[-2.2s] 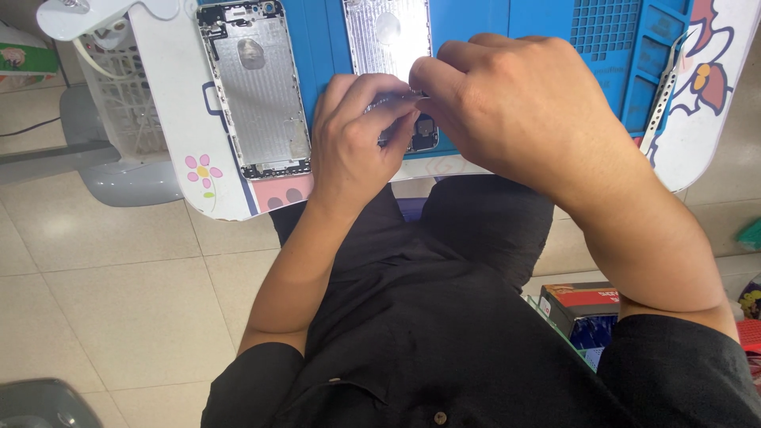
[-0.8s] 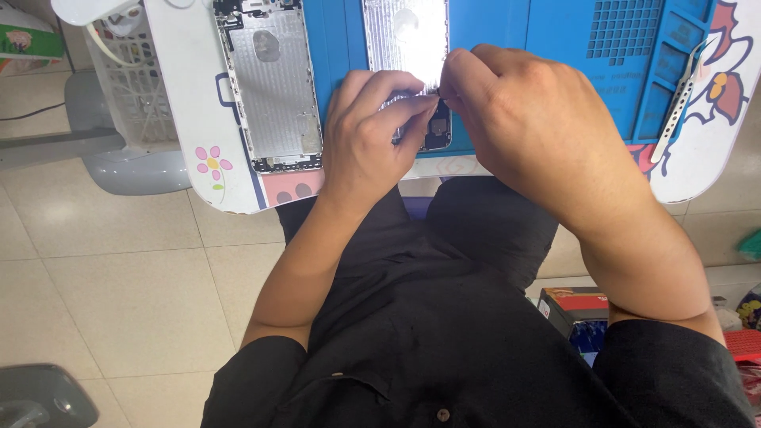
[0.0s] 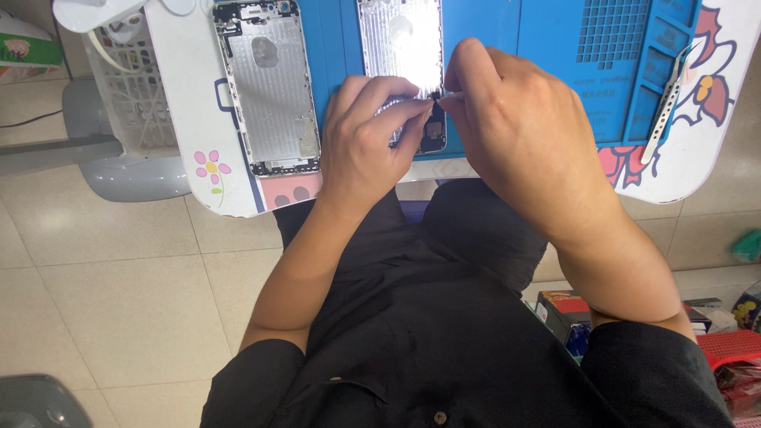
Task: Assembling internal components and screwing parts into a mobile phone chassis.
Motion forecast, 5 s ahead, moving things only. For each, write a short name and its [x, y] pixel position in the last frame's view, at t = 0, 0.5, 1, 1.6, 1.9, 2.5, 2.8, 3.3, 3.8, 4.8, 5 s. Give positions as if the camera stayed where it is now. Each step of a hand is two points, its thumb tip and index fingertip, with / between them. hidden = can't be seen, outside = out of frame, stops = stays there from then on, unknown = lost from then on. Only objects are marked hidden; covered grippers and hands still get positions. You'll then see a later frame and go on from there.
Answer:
gold precision screwdriver: [453, 95] [587, 50] [580, 27] [552, 30] [550, 31] [553, 36] [553, 38] [554, 36] [552, 73] [513, 95] [518, 95]
left hand: [426, 113]/[424, 105] [425, 110]/[423, 101] [425, 105]/[428, 96] [419, 104]/[428, 81] [392, 103]/[419, 60] [396, 105]/[424, 67] [394, 106]/[424, 70] [406, 101]/[423, 68] [395, 94]/[410, 54] [444, 120]/[436, 109] [440, 116]/[431, 109]
right hand: [447, 104]/[468, 85] [601, 58]/[607, 58] [580, 42]/[575, 25] [551, 48]/[539, 42] [549, 51]/[541, 43] [553, 49]/[543, 45] [556, 49]/[543, 46] [557, 49]/[545, 47] [586, 68]/[554, 68] [525, 89]/[507, 95] [533, 89]/[514, 93]

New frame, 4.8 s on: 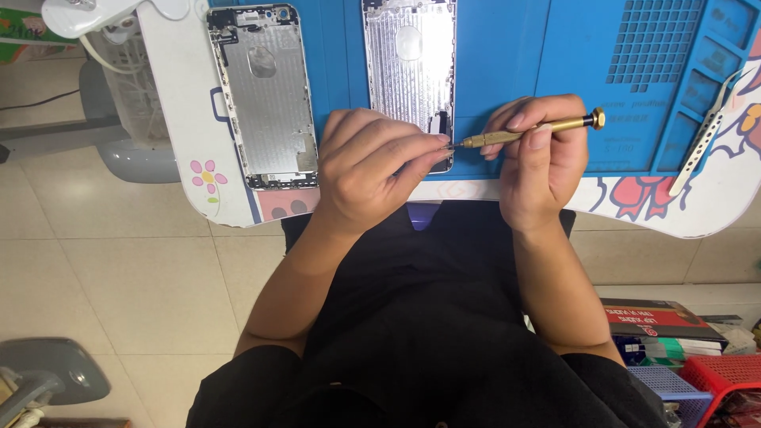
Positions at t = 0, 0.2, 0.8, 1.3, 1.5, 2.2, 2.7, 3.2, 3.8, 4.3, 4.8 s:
gold precision screwdriver: [527, 131] [532, 131] [526, 135] [524, 136] [523, 137] [524, 135] [528, 136] [496, 137] [495, 140] [489, 151] [473, 156]
left hand: [448, 152]/[439, 142] [444, 148]/[435, 141] [445, 152]/[434, 143] [444, 150]/[434, 142] [444, 151]/[436, 142] [446, 153]/[434, 136] [397, 141]/[426, 124] [403, 135]/[425, 130] [405, 136]/[423, 131] [404, 153]/[424, 131] [429, 169]/[423, 133]
right hand: [539, 128]/[521, 128] [549, 128]/[529, 126] [536, 133]/[519, 130] [536, 133]/[518, 131] [534, 134]/[517, 132] [533, 133]/[517, 131] [529, 137]/[520, 129] [485, 141]/[491, 132] [486, 144]/[494, 134] [465, 156]/[481, 139] [448, 160]/[465, 141]

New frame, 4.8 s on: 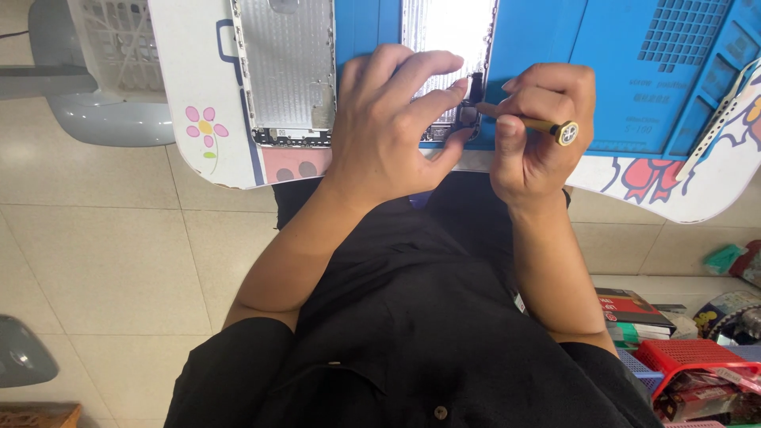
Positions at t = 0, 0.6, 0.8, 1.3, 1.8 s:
gold precision screwdriver: [523, 118] [513, 113] [518, 109] [494, 111] hidden
right hand: [499, 119]/[511, 104] [480, 107]/[504, 76] [480, 105]/[528, 77] [482, 113]/[512, 106] [493, 122]/[474, 101]

